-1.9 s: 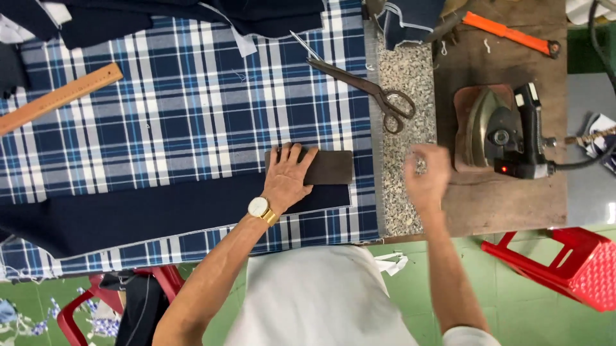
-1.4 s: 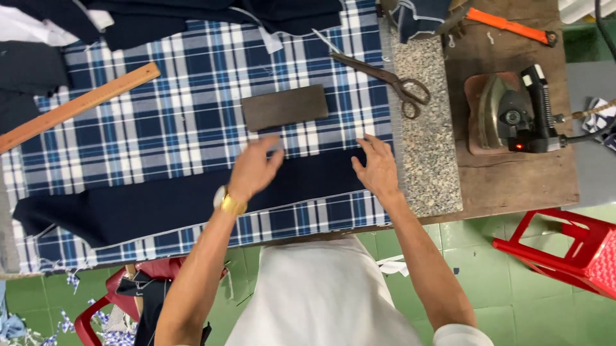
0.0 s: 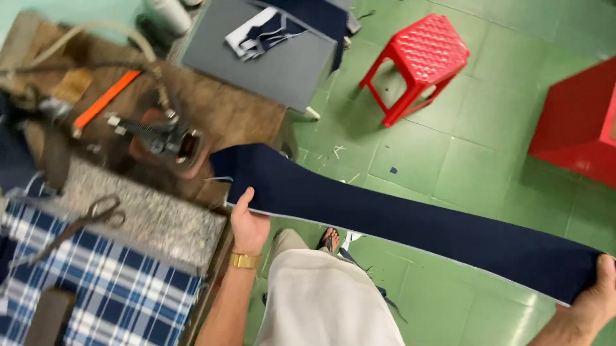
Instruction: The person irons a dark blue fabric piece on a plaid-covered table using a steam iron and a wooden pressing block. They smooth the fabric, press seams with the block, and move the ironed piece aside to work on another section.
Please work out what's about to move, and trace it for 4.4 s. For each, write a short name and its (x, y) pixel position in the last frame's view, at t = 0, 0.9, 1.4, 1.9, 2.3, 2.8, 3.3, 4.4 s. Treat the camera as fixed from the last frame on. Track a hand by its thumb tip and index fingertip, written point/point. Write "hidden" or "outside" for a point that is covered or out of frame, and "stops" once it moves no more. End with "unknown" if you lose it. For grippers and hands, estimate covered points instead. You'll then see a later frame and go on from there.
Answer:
folded navy fabric piece: (404, 221) (300, 9) outside outside hidden hidden hidden hidden
left hand: (250, 190)/(251, 175) outside (250, 42)/(253, 39) (173, 304)/(163, 309) (190, 308)/(166, 313) outside outside unknown
right hand: (601, 254)/(599, 258) (446, 58)/(447, 65) (376, 118)/(381, 120) (329, 189)/(327, 191) (247, 229)/(248, 231) (135, 274)/(133, 262) (139, 264)/(152, 250) (114, 285)/(109, 275)

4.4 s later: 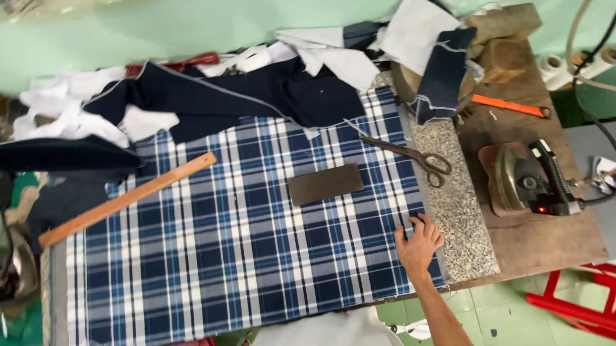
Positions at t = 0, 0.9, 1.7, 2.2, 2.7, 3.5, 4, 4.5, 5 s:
navy trouser panel with white edging: hidden (176, 280) (150, 277) (165, 288) (202, 244) (223, 173) (217, 226) (222, 240) (222, 240)
right hand: (397, 226)/(408, 219) (238, 226)/(221, 226) (247, 260)/(244, 267) (279, 251)/(265, 241) (317, 237)/(303, 223) (344, 174)/(339, 164) (345, 265)/(335, 257) (331, 273)/(333, 260) (319, 247)/(329, 216)

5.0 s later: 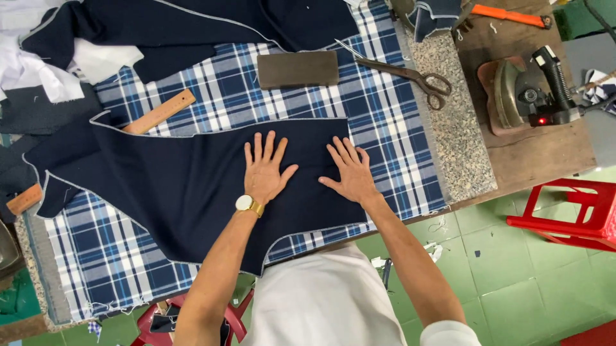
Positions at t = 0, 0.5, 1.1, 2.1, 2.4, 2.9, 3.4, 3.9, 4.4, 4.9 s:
steam iron: (527, 93) (527, 93) (526, 98) (419, 169) (387, 134) (399, 144) (414, 166) stops
left hand: (297, 166)/(285, 140) (298, 165)/(287, 138) (316, 163)/(298, 136) (345, 173)/(327, 136) (326, 182)/(304, 149) (327, 182)/(304, 148) (328, 181)/(307, 148) (351, 178)/(341, 146) stops
right hand: (319, 180)/(327, 147) (480, 119)/(500, 95) (529, 73)/(537, 59) (405, 152)/(415, 139) (373, 115)/(389, 110) (382, 123)/(397, 115) (402, 145)/(417, 144) (399, 150)/(414, 142) stops

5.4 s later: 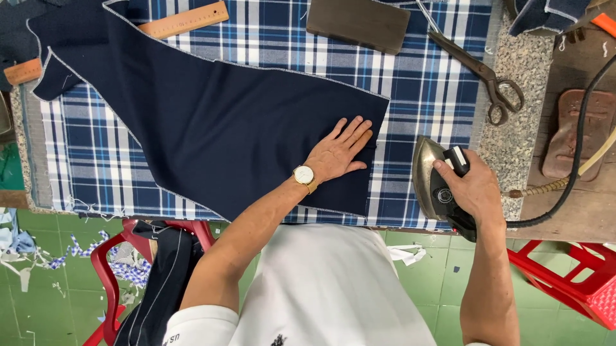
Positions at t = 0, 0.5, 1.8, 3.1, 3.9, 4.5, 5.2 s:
steam iron: (441, 183) (441, 184) (440, 184) (465, 138) (423, 191) (458, 126) (420, 185)
right hand: (432, 163)/(452, 157) (438, 161)/(452, 159) (437, 161)/(450, 159) (464, 105)/(481, 109) (412, 176)/(434, 168) (454, 93)/(471, 92) (407, 172)/(430, 165)

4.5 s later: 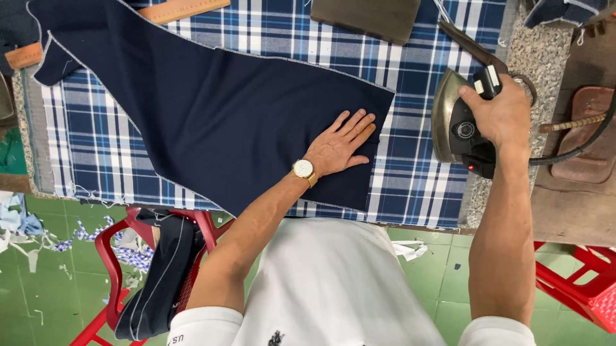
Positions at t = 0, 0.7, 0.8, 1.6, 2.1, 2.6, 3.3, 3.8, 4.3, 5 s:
steam iron: (464, 123) (423, 183) (418, 189) (460, 122) (432, 163) (424, 175) (409, 158) (390, 148) (425, 156) (385, 146)
left hand: (371, 160)/(375, 125) (370, 162)/(376, 124) (370, 162)/(376, 124) (371, 159)/(375, 124) (370, 161)/(375, 124) (370, 161)/(375, 122) (366, 160)/(369, 114) (326, 147)/(319, 103) (346, 154)/(348, 111) (319, 153)/(306, 104)
right hand: (461, 88)/(480, 88) (409, 169)/(433, 162) (405, 176)/(428, 169) (459, 89)/(478, 88) (423, 144)/(440, 138) (414, 156)/(437, 149) (377, 156)/(393, 142) (359, 152)/(369, 145) (396, 157)/(408, 154) (351, 155)/(363, 148)

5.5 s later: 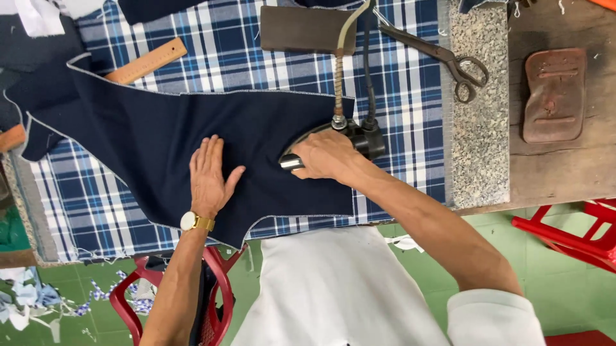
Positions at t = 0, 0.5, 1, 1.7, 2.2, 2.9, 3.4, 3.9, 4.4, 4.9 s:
steam iron: (327, 149) (373, 149) (363, 146) (355, 154) (460, 190) (584, 110) (582, 104) stops
dark wooden pressing block: (308, 30) (308, 30) (299, 35) (224, 147) (328, 157) (333, 157) (295, 88) (236, 37) stops
navy trouser panel with white edging: (197, 154) (197, 154) (197, 154) (197, 154) (197, 154) (197, 154) (197, 154) (206, 155) (192, 176) (168, 110)
left hand: (245, 168)/(221, 140) (288, 96)/(272, 56) (286, 72)/(262, 37) (226, 179)/(197, 140) (314, 176)/(318, 137) (317, 174)/(320, 137) (276, 109)/(277, 75) (240, 106)/(239, 97) (215, 175)/(209, 164) (12, 201)/outside
right hand: (293, 170)/(307, 162) (341, 167)/(355, 163) (332, 168)/(342, 148) (312, 169)/(327, 167) (429, 181)/(449, 192) (593, 67)/(601, 104) (608, 89)/(612, 81) (359, 117)/(356, 98) (333, 107)/(329, 102) (398, 86)/(357, 53)

